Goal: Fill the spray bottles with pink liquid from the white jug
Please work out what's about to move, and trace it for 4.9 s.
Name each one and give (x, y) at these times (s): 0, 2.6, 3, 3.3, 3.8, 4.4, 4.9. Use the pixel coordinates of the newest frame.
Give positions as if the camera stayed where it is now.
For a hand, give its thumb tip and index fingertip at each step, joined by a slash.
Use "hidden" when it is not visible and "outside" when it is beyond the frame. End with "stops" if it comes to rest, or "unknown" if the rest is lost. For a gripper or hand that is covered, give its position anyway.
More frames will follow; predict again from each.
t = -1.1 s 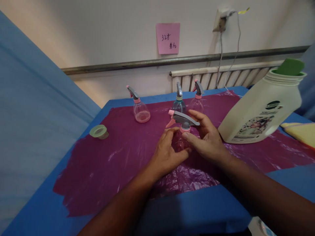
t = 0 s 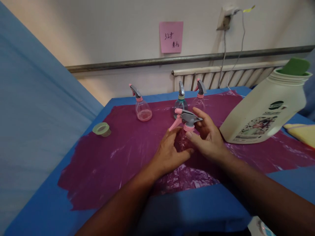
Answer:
clear pink spray bottle: (184, 141) (179, 131) (178, 131) (179, 129) stops
pink and grey spray head: (188, 119) (110, 162) stops
white jug with green spout: (263, 110) (257, 113) (254, 116) (248, 116) (244, 117) (245, 114) (246, 112)
left hand: (192, 150)/(185, 129) (183, 143)/(173, 124) (183, 142)/(174, 123) (183, 141)/(174, 121) (181, 139)/(173, 119) (181, 141)/(174, 120) (181, 142)/(176, 122)
right hand: (186, 133)/(192, 110) (264, 115)/(273, 116) (272, 113)/(272, 109) (272, 104)/(265, 103) (260, 101)/(261, 101) (261, 96)/(263, 94) (261, 94)/(266, 92)

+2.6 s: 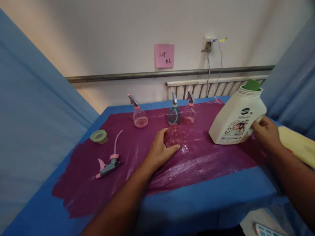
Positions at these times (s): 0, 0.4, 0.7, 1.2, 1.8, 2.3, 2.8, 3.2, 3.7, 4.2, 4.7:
white jug with green spout: (238, 118) (236, 120) (232, 120) (228, 121) (229, 119) (229, 118) (230, 117) (230, 115) stops
right hand: (244, 119)/(250, 120) (248, 118)/(248, 115) (246, 111)/(242, 110) (237, 108)/(239, 109) (238, 104)/(240, 103) (237, 103)/(241, 101) (238, 101)/(242, 100) (238, 101)/(241, 98) (237, 99)/(243, 97) (237, 98)/(244, 96) (237, 97)/(244, 95)

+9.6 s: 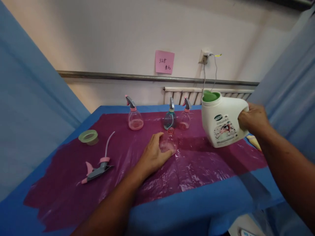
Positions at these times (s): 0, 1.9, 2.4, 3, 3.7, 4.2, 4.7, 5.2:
pink and grey spray head: (97, 171) (94, 181) (128, 97) (181, 93) (169, 122) (169, 125) (171, 126) (172, 126)
white jug with green spout: (224, 121) (230, 125) stops
left hand: (171, 151)/(164, 135) (171, 151)/(171, 138) (175, 152)/(166, 136) (173, 152)/(165, 135) (173, 152)/(166, 135) (173, 152)/(168, 135) (175, 152)/(168, 139) (174, 152)/(168, 129)
right hand: (234, 112)/(231, 111) (100, 176)/(103, 176) (134, 116)/(128, 106) (175, 108)/(180, 100) (168, 131)/(168, 122) (170, 134)/(167, 127) (164, 137)/(170, 133) (162, 138)/(171, 132)

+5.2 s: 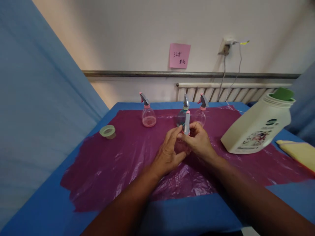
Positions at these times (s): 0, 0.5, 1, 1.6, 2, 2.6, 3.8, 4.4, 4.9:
clear pink spray bottle: (183, 145) (183, 144) (183, 144) (183, 144) (183, 145) (183, 143) (163, 119) (164, 117) (164, 117)
pink and grey spray head: (187, 123) (187, 122) (186, 122) (186, 122) (187, 122) (187, 123) (163, 101) stops
clear teal spray bottle: (182, 118) (182, 118) (182, 118) (182, 118) (182, 118) (182, 118) (182, 118) (182, 121) (183, 144)
green and grey spray head: (186, 102) (186, 102) (186, 102) (186, 102) (186, 102) (186, 102) (186, 102) (186, 103) (188, 121)
left hand: (188, 151)/(182, 127) (185, 151)/(183, 127) (184, 151)/(182, 126) (183, 151)/(182, 126) (182, 152)/(181, 126) (185, 151)/(175, 124) (140, 123)/(144, 124) (162, 127)/(160, 126) (191, 152)/(181, 130)
right hand: (176, 135)/(185, 130) (190, 129)/(193, 125) (182, 135)/(187, 117) (184, 133)/(187, 116) (182, 135)/(190, 116) (183, 133)/(187, 126) (164, 111)/(165, 104) (182, 110)/(185, 104) (182, 132)/(186, 127)

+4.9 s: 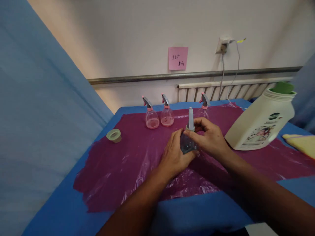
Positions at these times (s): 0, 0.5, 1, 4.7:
green and grey spray head: (190, 120) (191, 125) (191, 130) (131, 166)
left hand: (196, 150)/(184, 129) (196, 151)/(187, 135) (198, 152)/(192, 136) (194, 154)/(187, 132)
right hand: (186, 131)/(189, 126) (189, 136)/(194, 124) (192, 136)/(196, 117) (289, 116)/(309, 102)

